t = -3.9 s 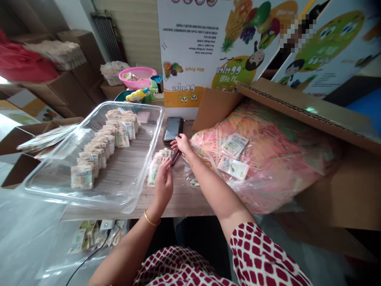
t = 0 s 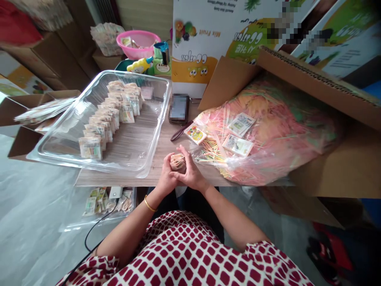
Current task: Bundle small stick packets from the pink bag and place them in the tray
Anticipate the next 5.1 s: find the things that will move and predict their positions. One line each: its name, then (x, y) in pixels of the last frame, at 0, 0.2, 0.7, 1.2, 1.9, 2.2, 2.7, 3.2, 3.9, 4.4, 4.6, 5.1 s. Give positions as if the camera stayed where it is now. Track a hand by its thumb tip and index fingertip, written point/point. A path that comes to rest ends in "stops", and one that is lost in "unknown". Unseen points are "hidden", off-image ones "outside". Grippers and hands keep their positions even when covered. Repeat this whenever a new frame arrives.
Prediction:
bundle of filled stick packets: (177, 162) (177, 163) (178, 165) (178, 163) (123, 101) (126, 114) stops
left hand: (183, 171)/(173, 152) (181, 171)/(171, 151) (177, 171)/(171, 152) (180, 170)/(174, 151) (106, 182)/(106, 171) (112, 168)/(112, 156) (115, 168)/(119, 157) (115, 169)/(120, 157) (116, 170)/(120, 157) (116, 169)/(120, 157) (115, 168)/(119, 157) (112, 167)/(116, 158)
right hand: (171, 173)/(179, 146) (174, 173)/(173, 150) (180, 170)/(173, 161) (181, 168)/(175, 157) (129, 101)/(126, 93) (127, 116)/(124, 108) (127, 115)/(124, 103) (129, 112)/(126, 105) (127, 112)/(140, 100) unknown

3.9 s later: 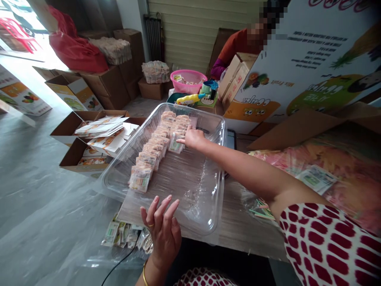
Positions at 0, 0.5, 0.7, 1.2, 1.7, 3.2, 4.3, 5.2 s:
small clear printed packet: hidden hidden hidden hidden hidden hidden (334, 178) (279, 236)

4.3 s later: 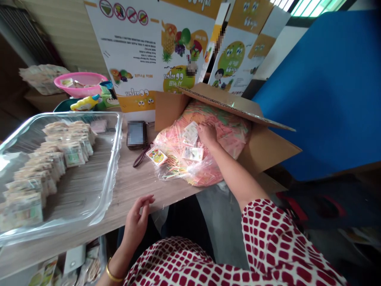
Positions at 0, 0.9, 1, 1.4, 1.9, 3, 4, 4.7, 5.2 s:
small clear printed packet: (192, 131) (153, 183) (160, 189) (167, 186) (167, 186) (167, 186) (167, 186) (160, 183) (141, 180)
left hand: (149, 201)/(152, 196) (157, 187)/(160, 185) (162, 191)/(165, 190) (169, 187)/(171, 187) (170, 188)/(170, 191) (170, 190)/(170, 192) (166, 194)/(168, 193) (161, 190)/(165, 188) (146, 181)/(149, 179)
right hand: (199, 126)/(198, 128) (187, 162)/(185, 164) (188, 161)/(187, 162) (176, 158)/(174, 155) (177, 142)/(177, 138) (172, 148)/(169, 141) (173, 165)/(172, 159) (170, 159)/(170, 157) (170, 149)/(167, 145)

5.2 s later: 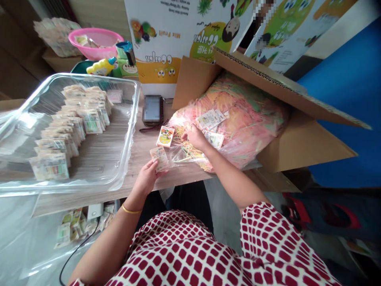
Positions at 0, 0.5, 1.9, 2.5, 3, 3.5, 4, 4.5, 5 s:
small clear printed packet: (160, 158) (167, 157) (176, 160) (176, 157) (178, 155) (180, 157) (179, 158) (179, 155) (178, 152)
small bunch of coloured sticks: hidden (190, 133) (179, 152) (177, 151) (178, 150) (182, 151) (179, 154) (176, 153) (175, 151)
left hand: (160, 159)/(163, 158) (164, 156)/(168, 158) (168, 162)/(172, 160) (170, 161)/(174, 159) (171, 161)/(175, 159) (173, 161)/(176, 160) (171, 161)/(176, 160) (171, 159)/(175, 157) (170, 154)/(173, 153)
right hand: (187, 130)/(184, 126) (186, 130)/(186, 132) (191, 128)/(187, 147) (178, 135)/(176, 151) (178, 134)/(169, 151) (189, 133)/(173, 144) (183, 139)/(170, 149) (176, 142)/(166, 149) (177, 139)/(168, 140)

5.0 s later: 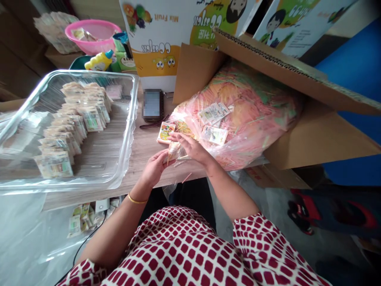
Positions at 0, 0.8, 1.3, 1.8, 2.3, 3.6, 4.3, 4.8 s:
small clear printed packet: (174, 151) (163, 152) (166, 157) (153, 153) (166, 156) (170, 159) (170, 159) (167, 161)
left hand: (169, 151)/(173, 150) (160, 150)/(164, 148) (162, 156)/(168, 154) (150, 155)/(153, 155) (162, 162)/(167, 159) (166, 161)/(173, 159) (169, 165)/(174, 160) (168, 168)/(172, 161)
right hand: (175, 136)/(167, 137) (193, 170)/(184, 161) (163, 139)/(161, 143) unknown

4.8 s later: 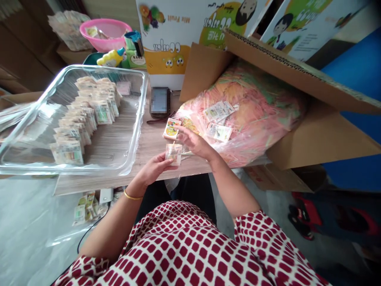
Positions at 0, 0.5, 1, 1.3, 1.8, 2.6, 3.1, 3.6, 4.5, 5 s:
small clear printed packet: (174, 154) (170, 150) (149, 143) stops
small clear printed packet: hidden hidden hidden hidden hidden (220, 104) (186, 136) (181, 149) (179, 156) (194, 164)
left hand: (175, 161)/(178, 154) (172, 157)/(176, 155) (160, 163)/(160, 153) (166, 162)/(162, 149) (188, 155)/(185, 140) (190, 159)/(191, 149) (180, 139)/(185, 136) (176, 146)/(177, 149) (176, 160)/(179, 159) (187, 161)/(191, 163)
right hand: (176, 140)/(168, 138) (171, 144)/(168, 146) (150, 142)/(152, 143) (180, 131)/(175, 129) (186, 139)/(183, 136) (230, 97)/(229, 100) (193, 136)/(195, 145) (185, 147)/(186, 149) (196, 144)/(199, 138) (203, 139)/(200, 138)

